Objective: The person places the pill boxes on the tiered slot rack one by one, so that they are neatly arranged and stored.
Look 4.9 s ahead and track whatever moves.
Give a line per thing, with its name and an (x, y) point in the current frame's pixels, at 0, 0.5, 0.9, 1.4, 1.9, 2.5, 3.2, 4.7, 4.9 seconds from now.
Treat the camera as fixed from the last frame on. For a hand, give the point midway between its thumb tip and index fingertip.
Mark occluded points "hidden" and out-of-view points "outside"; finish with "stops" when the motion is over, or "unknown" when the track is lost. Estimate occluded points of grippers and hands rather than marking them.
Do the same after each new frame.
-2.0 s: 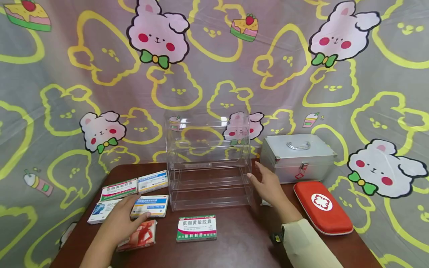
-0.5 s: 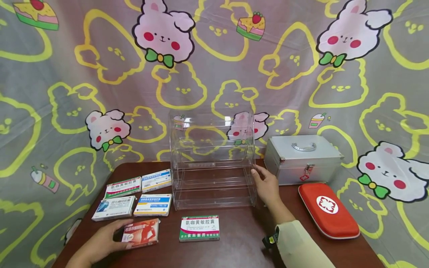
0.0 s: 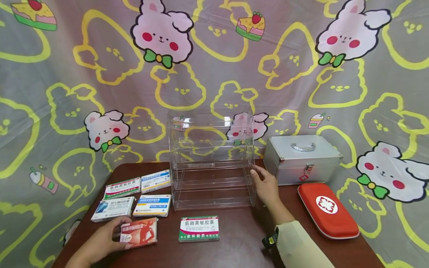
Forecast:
red-orange pill box: (139, 232) (142, 227) (154, 186) (185, 144) (205, 119) (215, 108) (224, 114) (232, 115) (232, 115)
left hand: (131, 234) (128, 221) (139, 182) (169, 140) (192, 113) (203, 102) (213, 106) (210, 124) (204, 152)

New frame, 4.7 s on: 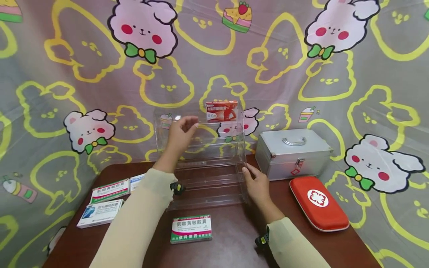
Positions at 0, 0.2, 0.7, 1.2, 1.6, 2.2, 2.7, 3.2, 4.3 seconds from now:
white pill box with green and magenta stripes: (191, 229) (191, 229) (191, 229) (191, 229) (191, 229) (190, 219) (174, 157) (178, 109) (179, 108)
left hand: (198, 122) (193, 151) (176, 209) (177, 227) (175, 230) (174, 213) (152, 156) (155, 107) (160, 102)

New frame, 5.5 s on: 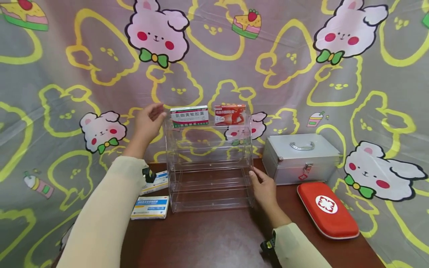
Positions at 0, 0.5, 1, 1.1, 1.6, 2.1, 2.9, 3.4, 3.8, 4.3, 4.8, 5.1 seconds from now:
white pill box with blue head picture: (96, 211) (96, 211) (96, 211) (103, 212) (104, 214) (106, 219) (101, 221) (104, 217) (111, 198) (159, 156) (204, 133) (213, 131)
left hand: (164, 110) (138, 167) (113, 204) (110, 205) (104, 215) (101, 216) (97, 221) (91, 214) (97, 198) (145, 152) (190, 126) (200, 124)

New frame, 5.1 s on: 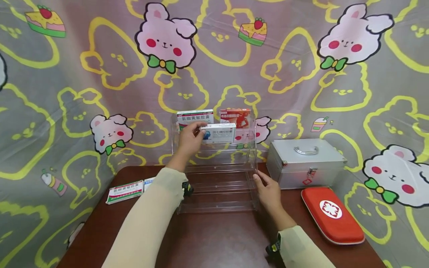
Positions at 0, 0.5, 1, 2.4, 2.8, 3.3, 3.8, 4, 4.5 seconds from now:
white pill box with blue head picture: (218, 133) (227, 137) (233, 140) stops
left hand: (205, 127) (215, 131) (221, 133) (163, 185) (148, 206) (147, 208) (146, 208) (146, 208) (141, 207)

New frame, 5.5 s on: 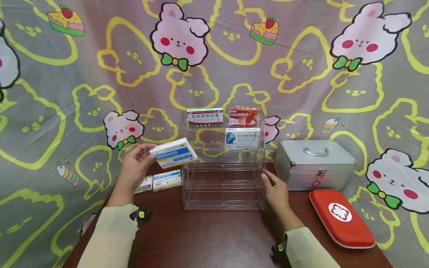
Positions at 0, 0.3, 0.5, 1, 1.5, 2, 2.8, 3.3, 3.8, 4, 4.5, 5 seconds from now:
white pill box with blue and yellow bands: (174, 153) (190, 132) (200, 125) (206, 124) (204, 130) (205, 135) stops
white pill box with blue and yellow bands: (167, 180) (167, 180) (167, 180) (167, 180) (167, 180) (167, 180) (167, 180) (167, 180) (170, 173) (172, 174) (173, 178) (169, 191)
left hand: (155, 150) (172, 131) (182, 123) (190, 120) (189, 124) (190, 127) (184, 130) (162, 165) (165, 176) (165, 179) (163, 186) (159, 197)

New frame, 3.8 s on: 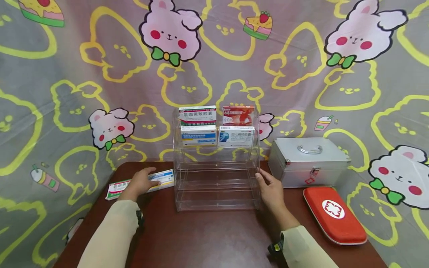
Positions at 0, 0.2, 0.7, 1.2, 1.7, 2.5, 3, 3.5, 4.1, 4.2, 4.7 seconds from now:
white pill box with blue and yellow bands: (161, 179) (162, 179) (163, 185) (159, 199) (156, 204) (154, 205) (143, 189) (191, 161) (226, 151) (229, 152) (238, 156)
left hand: (157, 176) (157, 180) (155, 187) (151, 199) (147, 206) (138, 202) (128, 185) (172, 156) (214, 145) (217, 147) (227, 151)

